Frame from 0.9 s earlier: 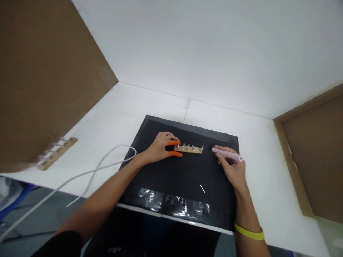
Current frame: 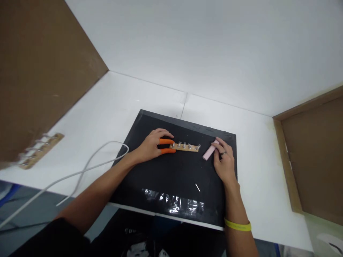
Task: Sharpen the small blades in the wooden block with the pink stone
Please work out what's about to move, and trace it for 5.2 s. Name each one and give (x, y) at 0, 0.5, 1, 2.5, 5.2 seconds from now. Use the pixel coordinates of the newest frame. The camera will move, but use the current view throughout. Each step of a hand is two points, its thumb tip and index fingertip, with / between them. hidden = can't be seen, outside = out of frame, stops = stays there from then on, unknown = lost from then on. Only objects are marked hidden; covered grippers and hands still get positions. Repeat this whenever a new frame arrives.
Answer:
wooden block with small blades: (185, 147) (184, 145) (183, 149) (233, 253) hidden
left hand: (173, 151)/(175, 144) (174, 150)/(175, 142) (175, 152)/(174, 143) (209, 238)/(217, 221) (48, 168)/(36, 165)
right hand: (217, 150)/(211, 144) (216, 151)/(211, 144) (215, 152)/(211, 144) (236, 251)/(241, 239) (148, 209)/(151, 202)

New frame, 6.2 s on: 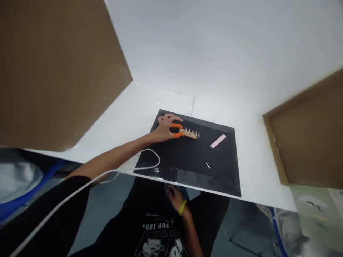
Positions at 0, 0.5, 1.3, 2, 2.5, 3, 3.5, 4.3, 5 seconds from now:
pink sharpening stone: (218, 141) (218, 141) (218, 135) stops
wooden block with small blades: (189, 134) (202, 137) (200, 131) (196, 125) (195, 127) (194, 126) (192, 129) (190, 131) (190, 132)
left hand: (182, 135)/(183, 126) (192, 138)/(192, 135) (193, 138)/(190, 134) (192, 134)/(189, 132) (187, 124)/(191, 115) (194, 121)/(201, 120) (193, 122)/(197, 122) (182, 133)/(182, 128) (182, 133)/(182, 128)
right hand: (166, 190)/(167, 186) (222, 201)/(219, 192) (224, 140)/(222, 135) (223, 140)/(223, 137) (222, 140)/(222, 137) (223, 140)/(222, 136) (223, 140)/(222, 136) (222, 141)/(221, 138) (208, 164)/(207, 160)

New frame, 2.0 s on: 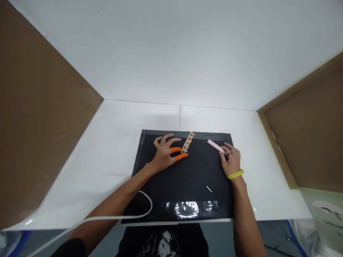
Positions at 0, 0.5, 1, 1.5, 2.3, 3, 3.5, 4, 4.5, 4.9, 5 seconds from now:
pink sharpening stone: (217, 146) (217, 147) (217, 147) (218, 147) (218, 149) (220, 156) stops
wooden block with small blades: (188, 142) (188, 144) (187, 142) (185, 146) (184, 151) (184, 151) (183, 152) (181, 154) (183, 154) stops
left hand: (186, 156)/(181, 153) (177, 144)/(181, 131) (185, 136)/(193, 134) (185, 137)/(189, 136) (174, 154)/(173, 148) (174, 154)/(173, 147) (171, 148)/(170, 141) (172, 149)/(171, 141) (174, 159)/(174, 149) (178, 159)/(176, 152) (178, 159)/(176, 152)
right hand: (221, 152)/(220, 148) (220, 153)/(220, 148) (221, 153)/(220, 148) (221, 152)/(220, 147) (220, 153)/(219, 148) (209, 187)/(207, 181) unknown

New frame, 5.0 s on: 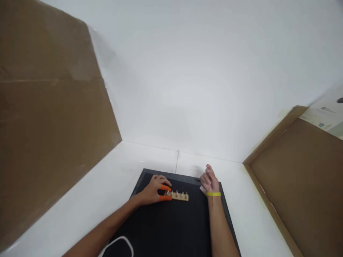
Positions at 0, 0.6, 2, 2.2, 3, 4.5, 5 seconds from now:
small metal blade: hidden (169, 191) (179, 169) (153, 177) (209, 191) (174, 177) (175, 180)
left hand: (171, 201)/(170, 194) (170, 197)/(170, 187) (182, 170)/(179, 170) (155, 179)/(153, 176) (205, 192)/(202, 185) (173, 181)/(173, 179) (174, 182)/(173, 178)
right hand: (208, 169)/(203, 168) (186, 178)/(183, 179) (186, 177)/(183, 181) (187, 178)/(184, 180) (188, 178)/(184, 177) (193, 180)/(192, 181) (193, 179)/(191, 181)

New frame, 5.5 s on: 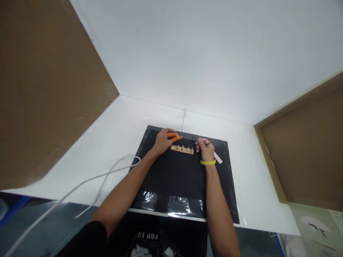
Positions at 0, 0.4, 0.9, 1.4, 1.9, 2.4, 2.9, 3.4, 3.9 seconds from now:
small metal blade: (178, 136) (177, 135) (177, 135) (177, 135) (177, 135) (176, 135) (176, 135) (175, 132) (177, 188)
thin metal pin: hidden hidden hidden hidden hidden (200, 138) (199, 140) (196, 162) (186, 219)
left hand: (178, 138)/(176, 135) (178, 137)/(176, 134) (177, 136)/(176, 133) (176, 136)/(176, 134) (178, 136)/(175, 132) (179, 136)/(176, 133) (177, 137)/(175, 133) (176, 133)/(174, 131) (181, 189)/(181, 179)
right hand: (199, 139)/(197, 141) (197, 139)/(196, 141) (196, 140)/(195, 140) (196, 141)/(195, 139) (197, 142)/(195, 140) (202, 140)/(199, 139) (200, 143)/(198, 142) (214, 143)/(209, 143) (214, 216)/(205, 206)

